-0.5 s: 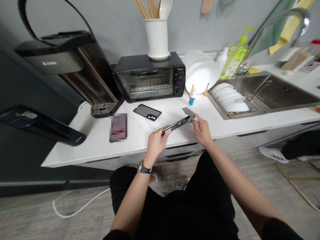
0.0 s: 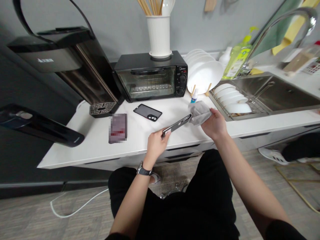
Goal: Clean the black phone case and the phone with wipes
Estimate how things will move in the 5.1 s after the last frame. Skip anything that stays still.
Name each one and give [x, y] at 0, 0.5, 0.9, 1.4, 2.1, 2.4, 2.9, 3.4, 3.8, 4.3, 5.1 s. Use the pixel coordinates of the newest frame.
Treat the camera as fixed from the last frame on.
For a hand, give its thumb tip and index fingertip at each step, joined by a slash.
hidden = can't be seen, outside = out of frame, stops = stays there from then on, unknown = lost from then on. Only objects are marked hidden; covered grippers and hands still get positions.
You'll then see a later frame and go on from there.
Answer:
gray translucent wipe: [199, 113] [197, 107] [168, 131] [182, 120] [185, 118] [178, 122] [170, 129] [182, 118] [167, 130] [183, 116] [171, 127]
left hand: [169, 132]/[169, 133] [169, 132]/[168, 136] [163, 138]/[167, 140] [169, 133]/[168, 135] [169, 134]/[168, 134] [168, 133]/[168, 134] [166, 135]/[167, 136] [169, 133]/[168, 134] [163, 138]/[165, 137] [169, 134]/[166, 136] [168, 134]/[166, 138]
right hand: [209, 106]/[204, 104] [192, 117]/[189, 110] [161, 141]/[156, 132] [179, 120]/[177, 120] [182, 116]/[182, 119] [176, 120]/[171, 119] [167, 131]/[166, 125] [180, 116]/[176, 116] [160, 138]/[153, 133] [183, 113]/[181, 119] [171, 126]/[168, 127]

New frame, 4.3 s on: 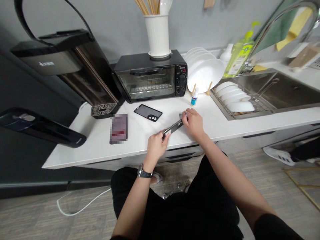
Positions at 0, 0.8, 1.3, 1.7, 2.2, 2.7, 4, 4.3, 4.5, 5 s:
gray translucent wipe: [183, 116] [171, 127] [180, 117] [166, 133] [185, 115] [165, 132] [165, 133] [182, 118] [185, 110] [171, 125]
left hand: [169, 134]/[167, 136] [168, 134]/[166, 138] [170, 134]/[166, 138] [163, 140]/[164, 137] [170, 134]/[167, 137] unknown
right hand: [183, 113]/[181, 119] [171, 127]/[168, 127] [181, 115]/[178, 117] [162, 140]/[157, 133] [186, 113]/[183, 118] [161, 139]/[154, 133] [162, 138]/[157, 131] [181, 115]/[179, 120] [184, 110]/[182, 116] [159, 140]/[151, 133]

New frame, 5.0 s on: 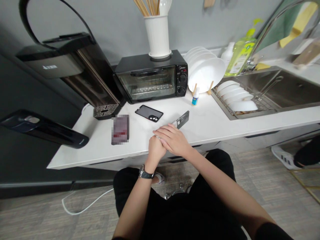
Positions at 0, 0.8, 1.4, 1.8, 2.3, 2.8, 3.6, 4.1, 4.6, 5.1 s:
black phone with white label: [178, 123] [177, 125] [174, 128] [177, 126] [182, 121] [177, 125] [175, 128] [173, 129] [174, 128] [177, 126]
gray translucent wipe: [171, 125] [183, 114] [174, 123] [182, 115] [165, 131] [182, 113] [175, 121] [173, 121] [170, 126] [182, 114]
left hand: [164, 139]/[166, 136] [170, 134]/[166, 140] [169, 134]/[167, 138] [170, 134]/[167, 139] [164, 138]/[166, 138] [170, 134]/[166, 140] stops
right hand: [160, 140]/[151, 134] [186, 113]/[181, 114] [173, 121]/[174, 125] [184, 110]/[182, 117] [161, 136]/[159, 129] [185, 110]/[183, 115] [175, 117]/[176, 123] [173, 119]/[171, 122] [169, 124]/[171, 126] [183, 111]/[180, 117]

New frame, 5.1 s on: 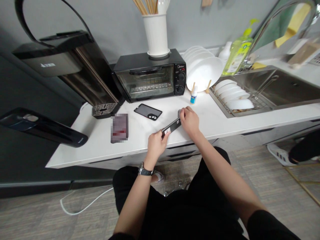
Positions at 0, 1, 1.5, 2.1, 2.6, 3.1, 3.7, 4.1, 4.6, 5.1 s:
black phone with white label: [175, 124] [175, 125] [181, 119] [176, 124] [181, 118] [176, 124] [181, 117] [176, 123] [180, 119] [176, 123]
gray translucent wipe: [181, 113] [178, 114] [164, 130] [181, 113] [166, 129] [182, 113] [165, 128] [181, 113] [160, 131] [181, 112]
right hand: [181, 110]/[179, 115] [179, 110]/[177, 116] [162, 129]/[163, 129] [185, 108]/[181, 113] [166, 125]/[166, 128] [186, 107]/[182, 115] [165, 123]/[167, 127] [184, 108]/[183, 115] [158, 131]/[160, 131] [183, 107]/[183, 114]

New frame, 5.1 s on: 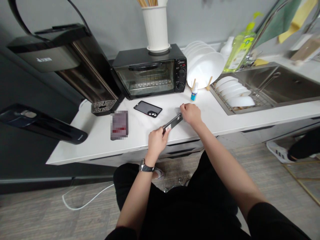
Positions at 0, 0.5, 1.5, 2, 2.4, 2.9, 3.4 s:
black phone with white label: [176, 121] [180, 116] [179, 117] [175, 121] [176, 118] [176, 120] [170, 118]
gray translucent wipe: [181, 109] [159, 129] [156, 130] [178, 111] [157, 121] [184, 110] [189, 115]
left hand: [169, 129]/[166, 134] [165, 132]/[164, 137] [163, 133]/[164, 132] [168, 129]/[165, 135] [164, 132]/[166, 129] [169, 129]/[165, 135] [169, 116]/[167, 116]
right hand: [183, 105]/[183, 111] [161, 127]/[162, 127] [156, 132]/[155, 130] [182, 104]/[182, 109] [155, 131]/[153, 131] [190, 101]/[190, 110] [197, 110]/[194, 109]

